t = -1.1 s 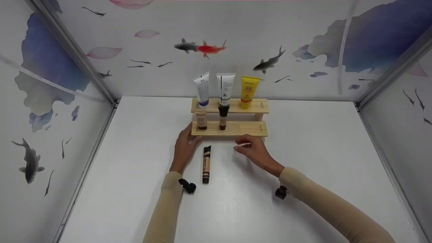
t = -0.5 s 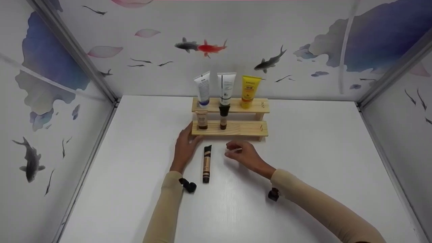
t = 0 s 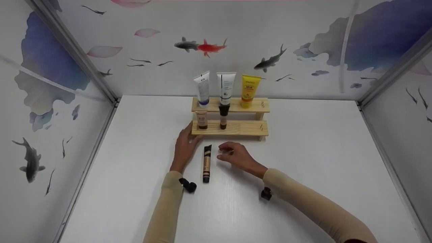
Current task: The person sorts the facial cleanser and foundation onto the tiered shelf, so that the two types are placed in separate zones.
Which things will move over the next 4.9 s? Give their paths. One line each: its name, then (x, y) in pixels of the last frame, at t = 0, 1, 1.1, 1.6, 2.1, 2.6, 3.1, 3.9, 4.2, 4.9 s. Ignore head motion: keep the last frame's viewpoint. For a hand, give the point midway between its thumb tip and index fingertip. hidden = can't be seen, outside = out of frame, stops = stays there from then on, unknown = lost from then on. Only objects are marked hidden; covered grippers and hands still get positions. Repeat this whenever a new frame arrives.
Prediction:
slim tan and black foundation tube: (207, 163) (207, 163) (207, 163) (206, 164) (206, 164) (208, 163) (210, 160) (224, 157) (231, 158) (244, 150)
right hand: (221, 153) (213, 151) (212, 151) (210, 153) (211, 156) (212, 152) (214, 149) (229, 144) (235, 143) (250, 142)

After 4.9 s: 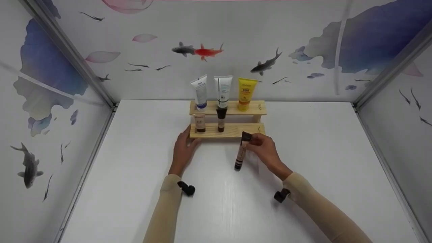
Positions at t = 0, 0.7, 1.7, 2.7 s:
slim tan and black foundation tube: (242, 152) (246, 142) (248, 130) (243, 121)
right hand: (248, 144) (251, 134) (252, 124) (247, 115)

